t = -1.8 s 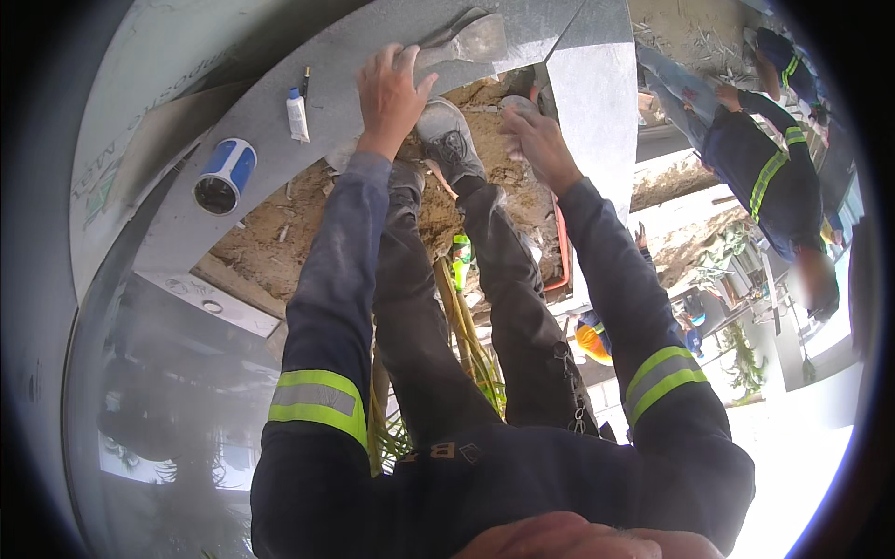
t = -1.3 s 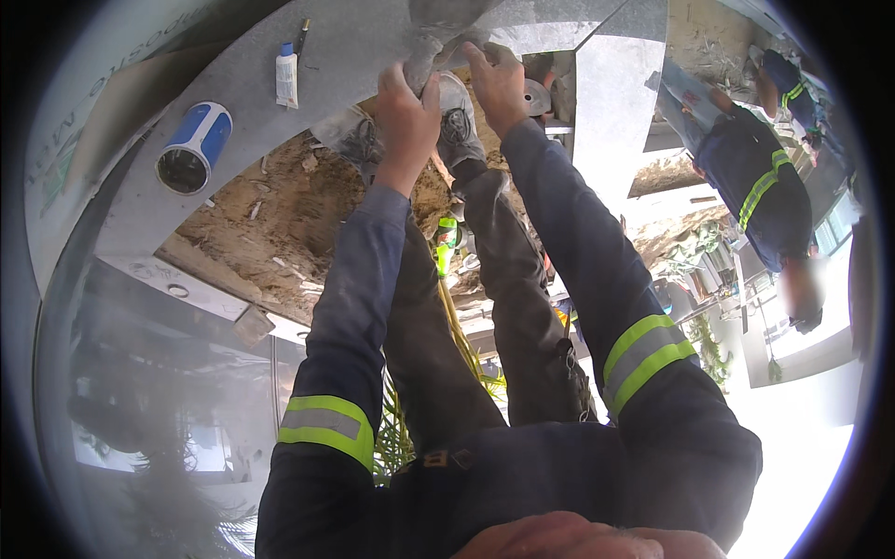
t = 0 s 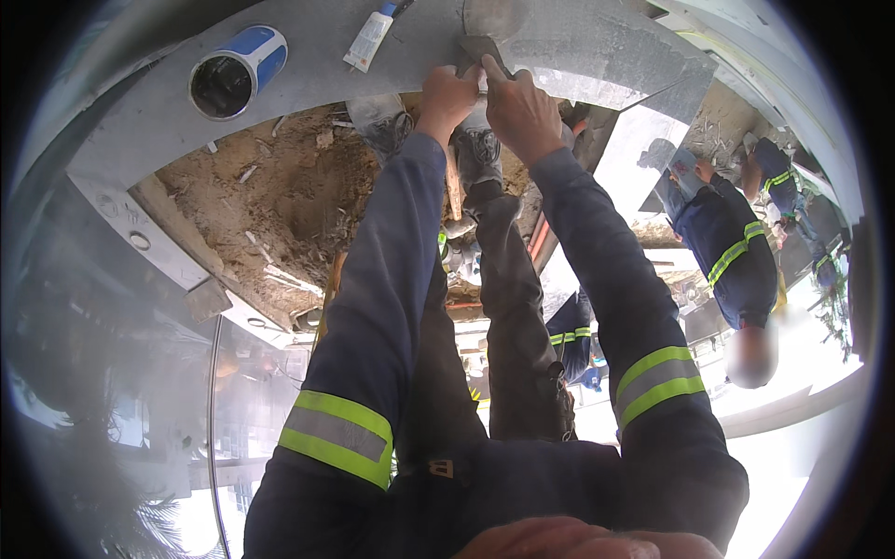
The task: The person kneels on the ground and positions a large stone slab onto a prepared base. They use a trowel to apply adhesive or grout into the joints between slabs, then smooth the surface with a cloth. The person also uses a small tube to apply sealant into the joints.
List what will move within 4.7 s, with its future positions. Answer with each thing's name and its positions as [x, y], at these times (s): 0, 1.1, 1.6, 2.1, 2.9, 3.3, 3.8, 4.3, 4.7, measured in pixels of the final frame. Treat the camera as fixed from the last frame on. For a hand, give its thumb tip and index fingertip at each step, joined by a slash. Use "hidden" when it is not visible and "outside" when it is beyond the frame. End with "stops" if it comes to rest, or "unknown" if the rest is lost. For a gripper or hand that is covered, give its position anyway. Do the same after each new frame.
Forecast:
narrow putty knife with dark blade: [487, 56] [483, 26] [492, 12] [518, 36] [492, 50] [517, 37] [580, 2] [505, 38] [522, 13]
left hand: [478, 66]/[460, 84] [476, 64]/[464, 85] [475, 64]/[465, 86] [477, 65]/[464, 85] [479, 64]/[467, 87] [479, 65]/[466, 86] [474, 76]/[448, 70] [486, 71]/[461, 72] [487, 72]/[459, 72]
right hand: [491, 82]/[489, 50] [482, 69]/[485, 44] [494, 63]/[495, 31] [513, 59]/[520, 38] [500, 61]/[501, 35] [517, 57]/[519, 35] [569, 16]/outside [508, 66]/[509, 42] [508, 50]/[509, 30]

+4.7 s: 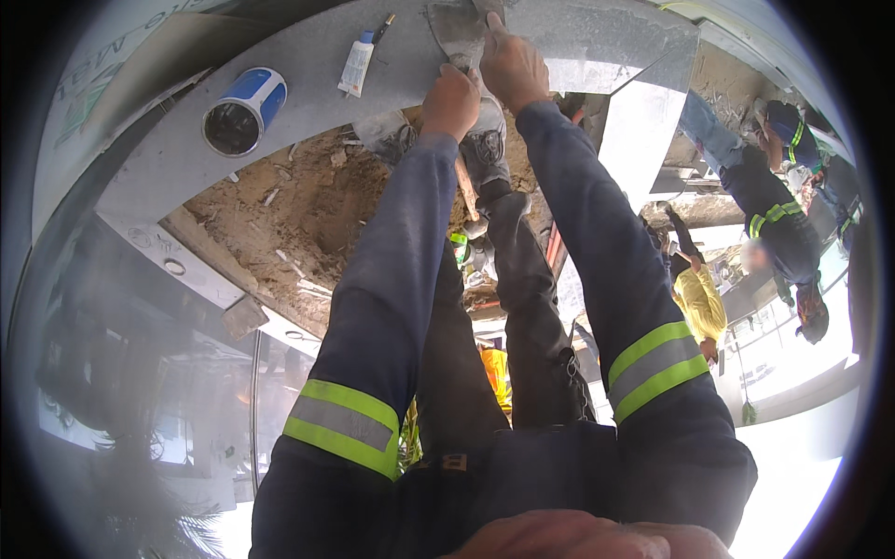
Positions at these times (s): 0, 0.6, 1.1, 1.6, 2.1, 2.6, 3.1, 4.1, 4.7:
wide putty knife with crusted pale handle: [459, 45] [458, 44] [451, 47] [460, 36] [456, 48] [455, 46] [462, 39] [466, 72] [506, 111]
narrow putty knife with dark blade: [492, 17] [488, 14] [453, 24] [468, 59] [467, 35] [463, 18] [519, 34] [534, 77] [521, 65]
left hand: [475, 77]/[450, 81] [475, 74]/[450, 79] [476, 87]/[457, 78] [472, 88]/[452, 78] [473, 80]/[453, 74] [478, 72]/[452, 77] [475, 73]/[453, 79] [483, 108]/[462, 98] [531, 85]/[531, 104]
right hand: [486, 55]/[484, 34] [495, 57]/[492, 33] [473, 68]/[461, 40] [472, 70]/[464, 47] [478, 69]/[471, 50] [497, 52]/[477, 28] [520, 45]/[504, 23] [545, 76]/[520, 80] [530, 82]/[527, 57]

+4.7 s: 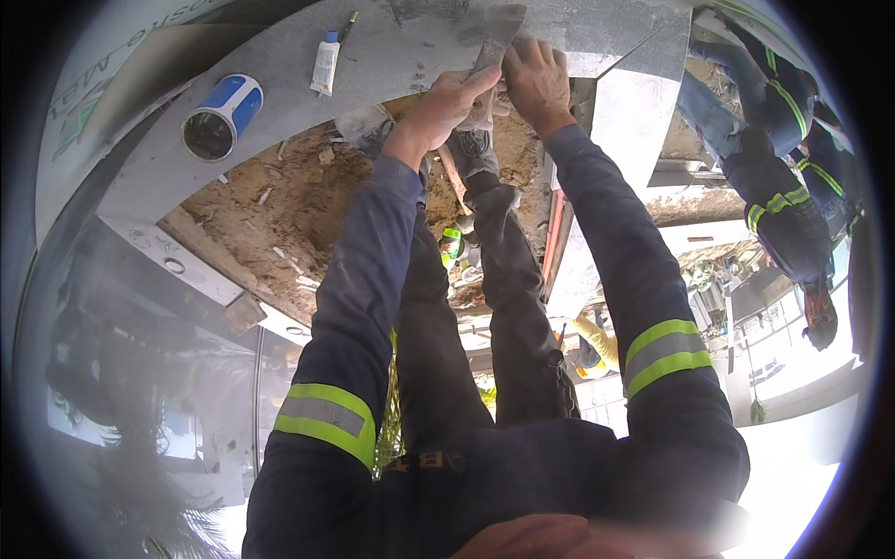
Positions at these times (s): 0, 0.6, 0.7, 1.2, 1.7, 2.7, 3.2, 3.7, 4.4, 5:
wide putty knife with crusted pale handle: [484, 101] [470, 83] [463, 77] [456, 55] [454, 57] [462, 16] [482, 26] [470, 34] [457, 20] [452, 30]
narrow putty knife with dark blade: [491, 52] [444, 51] hidden hidden hidden hidden [447, 23] [438, 16] [434, 19] [431, 22]
left hand: [500, 72]/[505, 92] [451, 51]/[456, 69] [448, 46]/[456, 66] [453, 47]/[461, 59] [451, 48]/[457, 65] [467, 53]/[460, 73] [455, 29]/[442, 65] [452, 23]/[438, 53] [454, 23]/[435, 56] [450, 22]/[439, 47]
right hand: [508, 69]/[503, 44] [484, 65]/[456, 34] [470, 45]/[450, 23] [469, 45]/[449, 14] [468, 48]/[448, 14] [490, 25]/outside [492, 28]/outside [485, 18]/outside [473, 20]/[461, 2] [470, 18]/[468, 5]

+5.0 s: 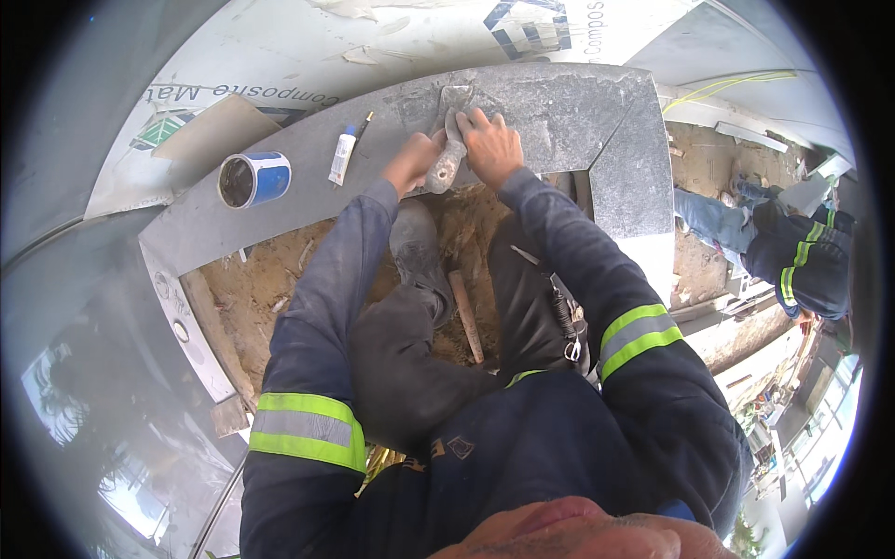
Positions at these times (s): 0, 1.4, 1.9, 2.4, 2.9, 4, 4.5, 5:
wide putty knife with crusted pale handle: [452, 140] [443, 135] [432, 103] [423, 114] [448, 132] [457, 56] [476, 172] [439, 142]
narrow putty knife with dark blade: [435, 134] hidden [427, 128] hidden hidden [438, 113] [454, 141] hidden
left hand: [451, 133]/[443, 160] [447, 134]/[439, 149] [444, 128]/[434, 158] [440, 129]/[435, 142] [445, 127]/[437, 149] [431, 127]/[418, 141] [455, 162]/[442, 154] [451, 164]/[445, 153]
right hand: [466, 127]/[463, 115] [451, 118]/[439, 106] [450, 113]/[443, 103] [444, 114]/[438, 106] [451, 120]/[441, 104] [476, 71]/[472, 62] [486, 160]/[477, 144] [464, 145]/[461, 132]

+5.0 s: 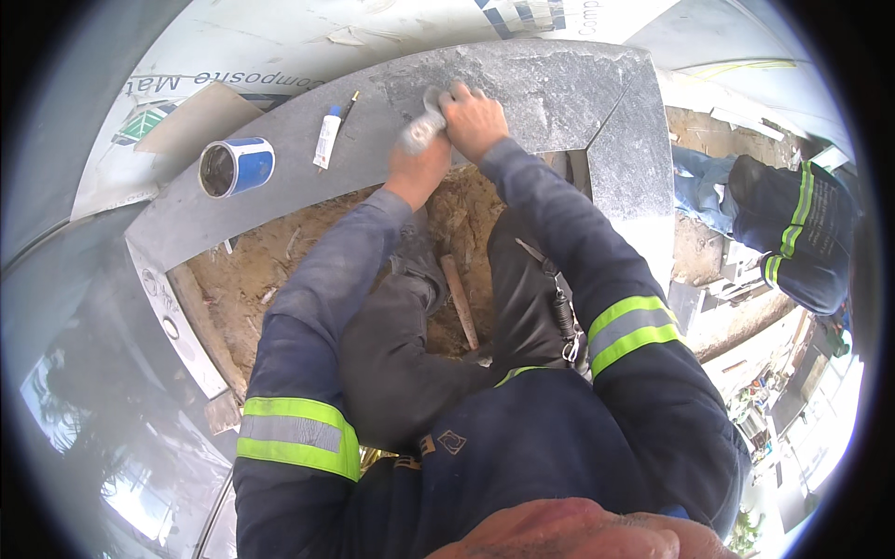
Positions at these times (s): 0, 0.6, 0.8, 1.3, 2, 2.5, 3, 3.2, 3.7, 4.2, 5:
wide putty knife with crusted pale handle: [428, 122] [433, 120] [431, 110] [459, 125] [457, 125] [445, 78] [448, 98] [463, 137] [452, 107] [517, 90] [540, 106]
narrow putty knife with dark blade: hidden hidden hidden [416, 123] [415, 120] [416, 118] [414, 122] [418, 120] [419, 124] [440, 107] [438, 114]
left hand: [441, 144]/[435, 133] [445, 141]/[434, 134] [445, 142]/[432, 130] [441, 139]/[429, 139] [446, 136]/[428, 124] [444, 135]/[427, 121] [435, 137]/[427, 123] [438, 140]/[426, 127] [446, 143]/[431, 128] [442, 127]/[423, 122] [438, 130]/[425, 116]
right hand: [455, 124]/[452, 111] [450, 123]/[449, 109] [457, 118]/[456, 107] [468, 109]/[462, 100] [474, 115]/[462, 102] [470, 96]/[457, 81] [472, 98]/[464, 86] [474, 104]/[465, 92] [472, 105]/[467, 92] [497, 95]/[497, 92] [511, 108]/[497, 87]

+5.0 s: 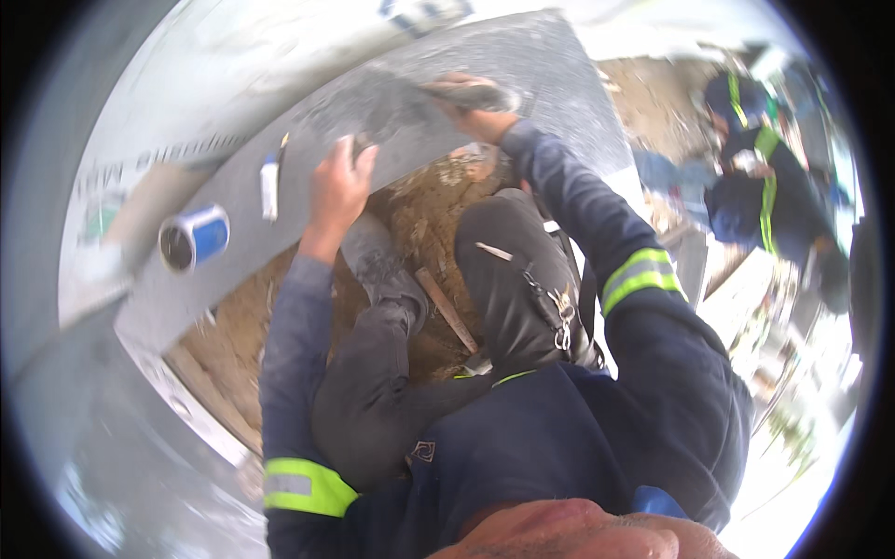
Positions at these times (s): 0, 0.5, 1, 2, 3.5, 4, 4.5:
wide putty knife with crusted pale handle: [461, 95] [521, 139] [669, 226] [660, 159] [573, 140] [487, 181] [458, 206]
narrow putty knife with dark blade: [365, 134] [442, 92] [574, 116] [502, 50] [427, 77] [424, 143] [408, 179]
left hand: [369, 150]/[353, 140] [439, 109]/[431, 98] [575, 157]/[537, 107] [541, 70]/[515, 57] [474, 82]/[455, 82] [458, 155]/[454, 116] [438, 185]/[436, 120]
right hand: [434, 106]/[414, 89] [512, 105]/[533, 67] [656, 148]/[687, 127] [651, 167]/[602, 161] [530, 141]/[515, 112] [498, 138]/[511, 79] [483, 149]/[494, 92]

